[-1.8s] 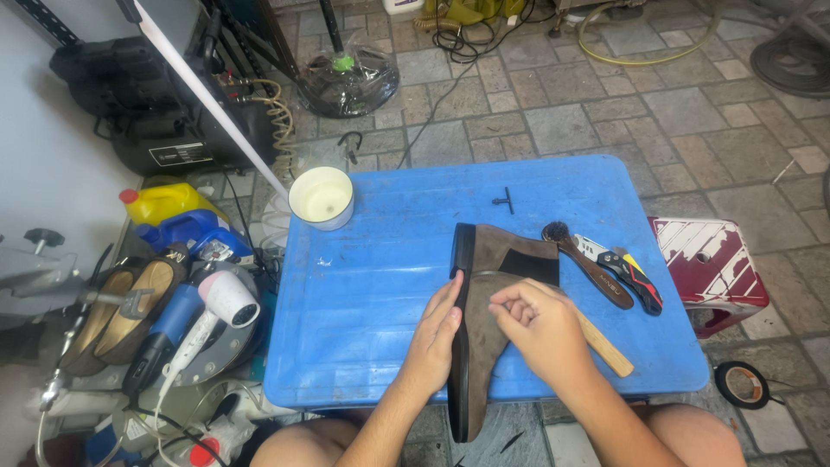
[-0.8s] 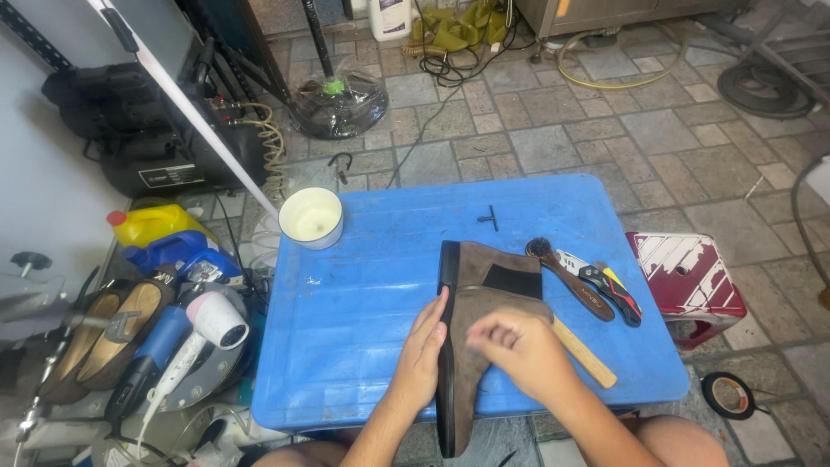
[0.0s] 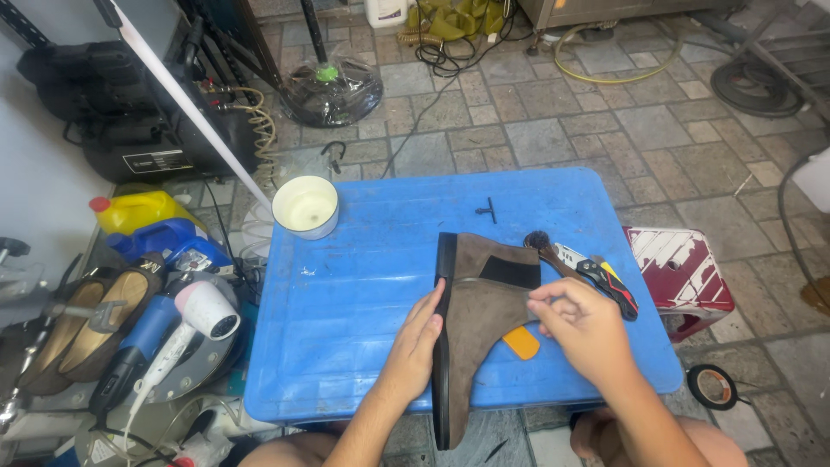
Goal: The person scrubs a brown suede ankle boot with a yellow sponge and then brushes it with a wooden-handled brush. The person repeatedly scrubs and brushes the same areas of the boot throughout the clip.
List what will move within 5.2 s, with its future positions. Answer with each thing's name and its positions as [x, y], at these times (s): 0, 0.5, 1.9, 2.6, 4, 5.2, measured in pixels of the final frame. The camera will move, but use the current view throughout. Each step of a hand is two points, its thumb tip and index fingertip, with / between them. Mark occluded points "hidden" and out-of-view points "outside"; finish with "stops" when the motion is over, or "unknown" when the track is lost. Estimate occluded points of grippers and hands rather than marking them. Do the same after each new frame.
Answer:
small gray-yellow scrubbing pad: hidden [579, 320] hidden [537, 310] [516, 321] hidden
left hand: [436, 317]/[440, 285] [453, 330]/[446, 295] [459, 336]/[448, 290] unknown
right hand: [533, 307]/[535, 300] [579, 329]/[583, 325] [524, 323]/[533, 324] [532, 321]/[537, 318] [520, 326]/[524, 323] [538, 311]/[549, 316]

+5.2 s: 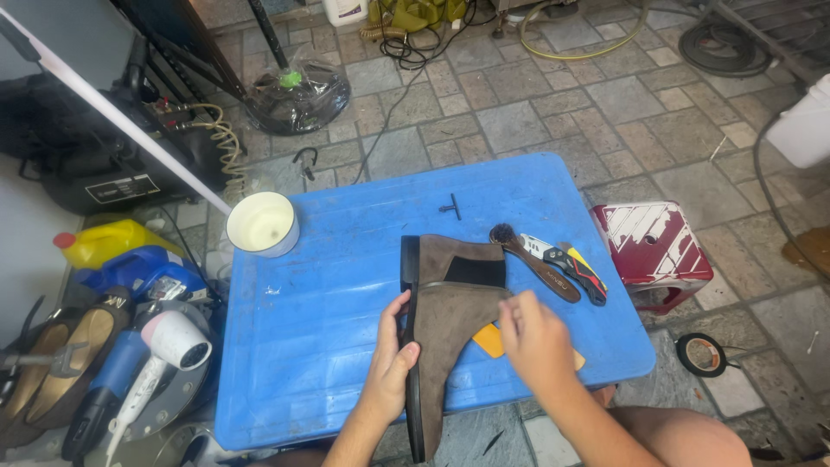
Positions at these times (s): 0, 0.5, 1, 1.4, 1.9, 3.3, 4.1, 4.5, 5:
brown suede ankle boot: [442, 324] [439, 326] [441, 329] [442, 333] [440, 356] stops
small gray-yellow scrubbing pad: hidden hidden [518, 310] [517, 314] [505, 333] [504, 342] hidden hidden hidden
left hand: [414, 342]/[406, 294] [413, 342]/[405, 293] [398, 281]/[381, 259] [412, 252]/[399, 231] [390, 286]/[385, 275] [401, 290]/[411, 279] stops
right hand: [499, 307]/[511, 311] [489, 314]/[498, 315] [521, 327]/[522, 303] [530, 328]/[528, 315] [508, 348]/[507, 337] [505, 353]/[495, 336] [504, 355]/[499, 342] [501, 358]/[495, 345] [482, 356]/[476, 343]

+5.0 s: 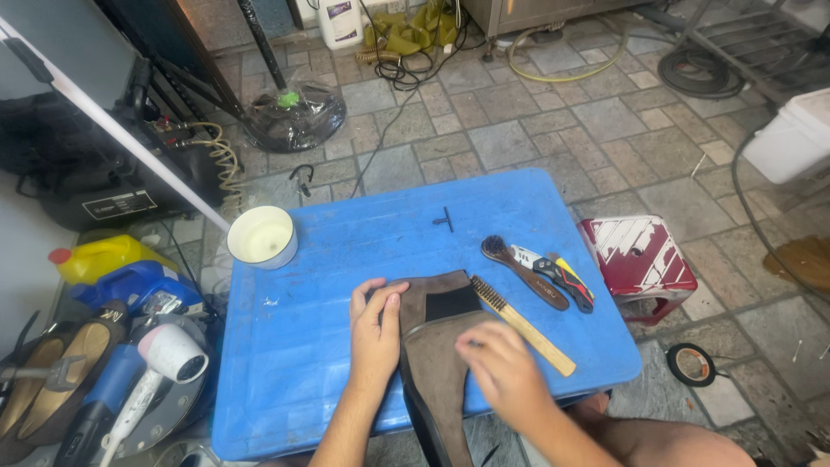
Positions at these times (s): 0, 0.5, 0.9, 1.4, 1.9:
brown suede ankle boot: [436, 358] [435, 358] [436, 355] [404, 340] [393, 331]
left hand: [393, 297]/[403, 287] [395, 297]/[404, 287] [393, 295]/[402, 284] [330, 295]/[336, 287] [319, 291]/[319, 273]
right hand: [471, 358]/[465, 346] [477, 351]/[459, 332] [480, 336]/[464, 321] [524, 333]/[510, 330] [428, 452]/[430, 376]

